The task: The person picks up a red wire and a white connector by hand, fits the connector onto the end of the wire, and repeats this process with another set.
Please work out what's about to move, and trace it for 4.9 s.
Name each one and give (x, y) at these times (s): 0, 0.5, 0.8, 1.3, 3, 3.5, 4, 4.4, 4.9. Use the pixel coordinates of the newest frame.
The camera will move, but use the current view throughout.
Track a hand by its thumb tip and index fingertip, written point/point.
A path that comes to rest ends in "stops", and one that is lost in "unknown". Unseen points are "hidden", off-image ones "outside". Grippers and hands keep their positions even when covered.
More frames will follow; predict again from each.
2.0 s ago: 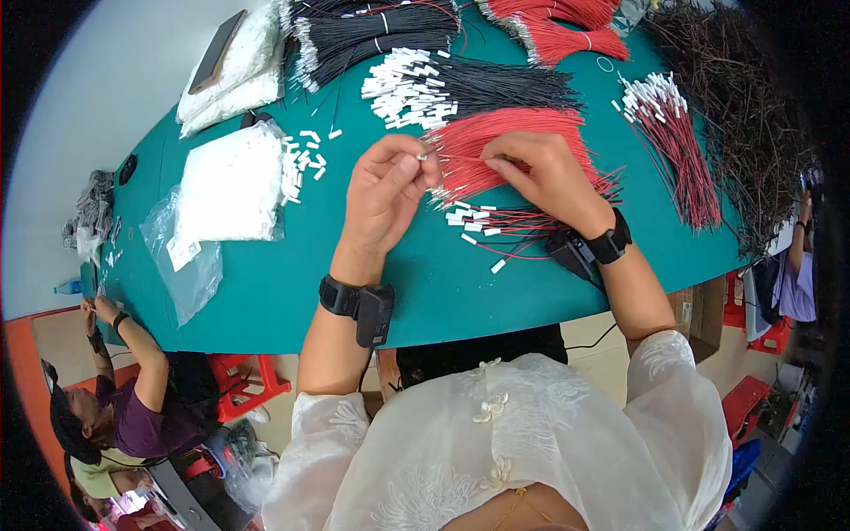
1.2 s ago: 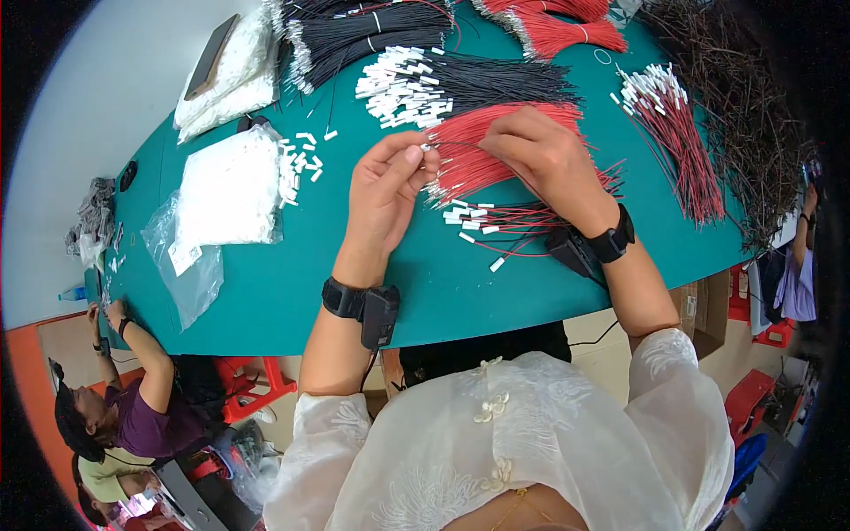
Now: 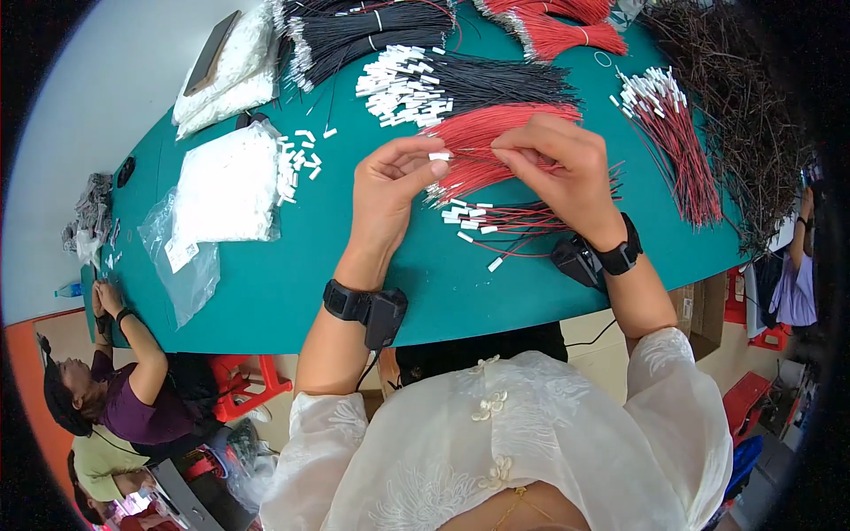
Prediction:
white connector with black lead: (438, 155) (442, 157) (441, 157) (443, 157) (450, 167) (456, 168) (461, 169) (460, 165) (454, 168)
thin red wire: (531, 154) (529, 162) (530, 160) (530, 159) (533, 170) stops
left hand: (440, 163)/(438, 142) (444, 167)/(440, 148) (445, 165)/(439, 148) (446, 167)/(440, 150) (456, 172)/(450, 156) unknown
right hand: (502, 153)/(499, 142) (496, 160)/(495, 151) (497, 156)/(500, 152) (493, 156)/(500, 153) (486, 168)/(491, 162) (484, 169)/(488, 165) (481, 170)/(487, 166) stops

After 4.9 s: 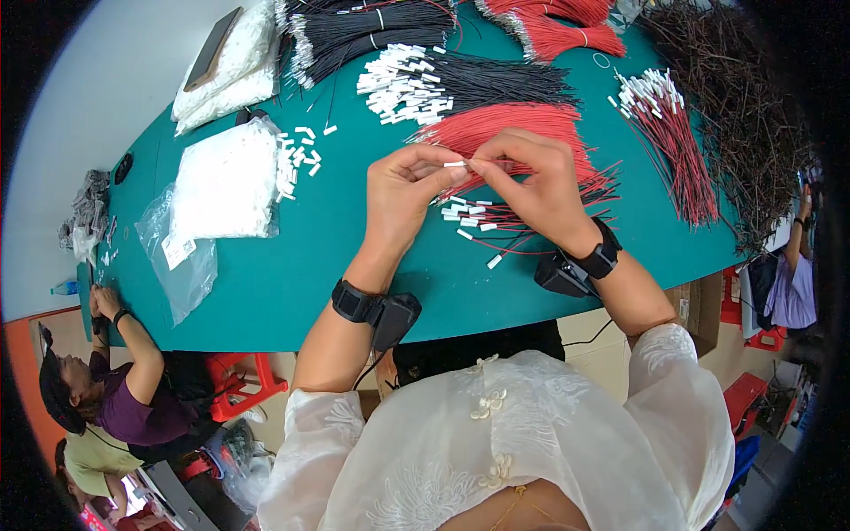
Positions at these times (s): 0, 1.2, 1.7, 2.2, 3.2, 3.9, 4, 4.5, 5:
white connector with black lead: (454, 165) (447, 157) (450, 160) (455, 164) (424, 142) hidden hidden hidden hidden
thin red wire: (534, 167) (531, 161) (534, 165) (534, 165) (512, 152) hidden hidden hidden hidden
left hand: (459, 171)/(457, 156) (456, 165)/(449, 149) (457, 167)/(451, 151) (462, 170)/(457, 154) (434, 149)/(430, 139) (443, 159)/(443, 147) (432, 145)/(433, 132) (431, 142)/(425, 133) (429, 144)/(425, 133)
right hand: (477, 164)/(482, 160) (489, 157)/(495, 155) (486, 162)/(492, 158) (482, 162)/(485, 158) (500, 165)/(503, 158) (496, 159)/(489, 139) (491, 161)/(480, 137) (480, 160)/(480, 150) (482, 147)/(483, 142)

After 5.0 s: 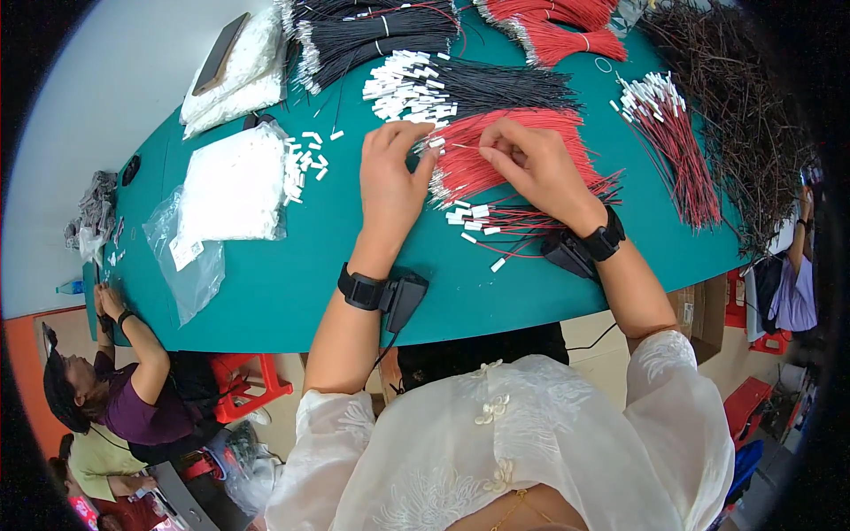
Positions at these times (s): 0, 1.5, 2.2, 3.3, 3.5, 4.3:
white connector with black lead: (436, 142) (457, 157) (467, 165) hidden hidden hidden
thin red wire: (514, 151) (543, 151) (538, 157) hidden hidden hidden
left hand: (434, 149)/(430, 139) (451, 157)/(459, 151) (461, 165)/(467, 160) (431, 156)/(427, 143) (434, 157)/(427, 148) (439, 152)/(441, 143)

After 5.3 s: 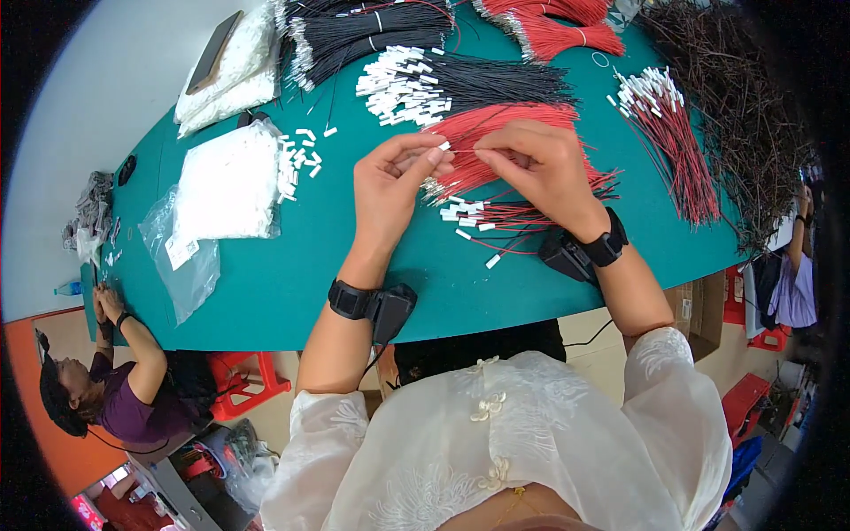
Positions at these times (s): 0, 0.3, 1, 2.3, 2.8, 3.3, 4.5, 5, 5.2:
white connector with black lead: (444, 146) (439, 146) (442, 149) (456, 162) (463, 170) (453, 157) (462, 195) stops
thin red wire: (522, 151) (521, 151) (534, 142) hidden (531, 167) (526, 158) hidden hidden hidden
left hand: (437, 150)/(441, 137) (431, 148)/(435, 136) (436, 152)/(438, 142) (450, 164)/(451, 156) (458, 169)/(460, 161) (448, 158)/(451, 150) (422, 142)/(426, 124) (417, 140)/(423, 133) (415, 140)/(422, 134)

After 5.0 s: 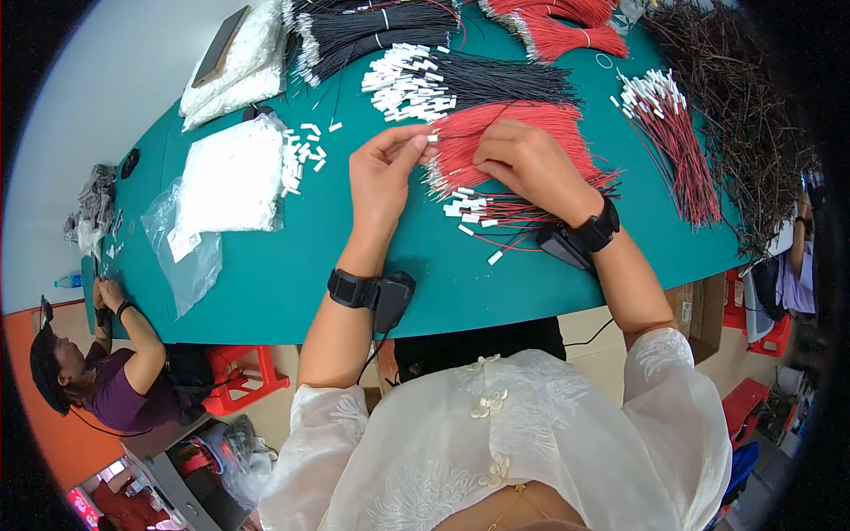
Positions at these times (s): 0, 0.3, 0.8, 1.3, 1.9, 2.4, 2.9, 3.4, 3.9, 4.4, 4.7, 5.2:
white connector with black lead: (433, 138) (429, 137) (446, 147) (448, 150) (455, 157) (458, 158) (459, 161) (450, 154) (446, 164) (466, 192) stops
thin red wire: (507, 163) (512, 160) (526, 145) (535, 138) (542, 142) (540, 142) (535, 145) (529, 143) (537, 164) (530, 196) stops
left hand: (421, 136)/(428, 129) (420, 136)/(426, 131) (433, 142)/(448, 140) (434, 145)/(450, 143) (445, 150)/(457, 148) (449, 152)/(460, 151) (452, 154)/(460, 153) (442, 147)/(452, 144) (403, 134)/(401, 118) (421, 135)/(419, 109) (418, 134)/(405, 99) (418, 130)/(392, 86)
right hand: (485, 167)/(485, 157) (490, 162)/(490, 157) (487, 154)/(483, 142) (492, 151)/(488, 141) (487, 160)/(483, 150) (487, 161)/(483, 153) (481, 164)/(480, 156) (485, 153)/(485, 144) (500, 168)/(496, 155) (489, 156)/(489, 120) (481, 143)/(479, 98) (482, 137)/(481, 94)

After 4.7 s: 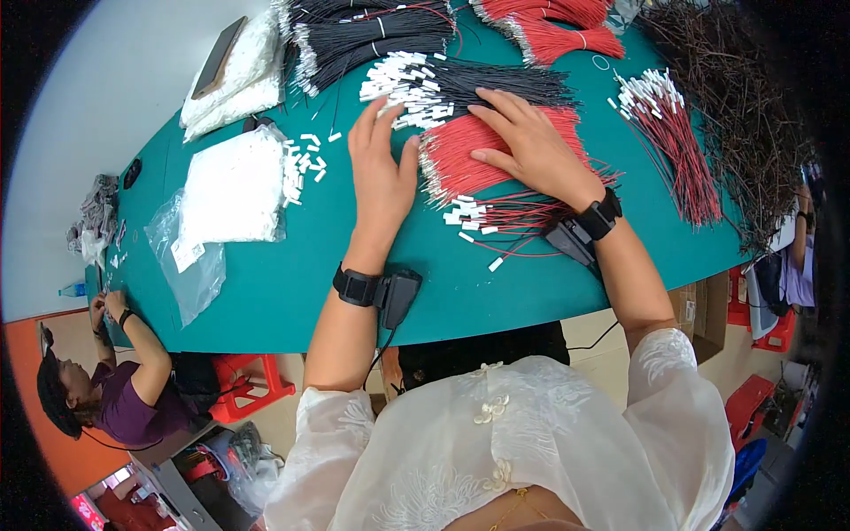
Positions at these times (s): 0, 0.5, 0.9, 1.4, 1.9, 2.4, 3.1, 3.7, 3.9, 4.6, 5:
white connector with black lead: hidden hidden hidden (404, 130) (410, 129) (429, 145) (433, 151) (443, 155) (443, 156) (458, 164) (460, 167)
thin red wire: hidden hidden hidden hidden (503, 170) (510, 153) (522, 145) (524, 144) (524, 145) (532, 156) (531, 160)
left hand: (416, 142)/(402, 108) (417, 138)/(390, 95) (408, 137)/(398, 105) (394, 133)/(394, 125) (400, 134)/(402, 129) (418, 147)/(428, 135) (429, 153)/(432, 139) (440, 158)/(440, 145) (441, 159)/(441, 147) (453, 168)/(455, 156) (455, 170)/(456, 158)
right hand: (479, 150)/(477, 105) (480, 144)/(478, 100) (486, 154)/(478, 119) (493, 162)/(490, 149) (486, 177)/(484, 167) (484, 161)/(483, 155) (494, 154)/(495, 145) (491, 155)/(492, 146) (490, 155)/(492, 148) (486, 162)/(483, 154) (482, 166)/(479, 158)

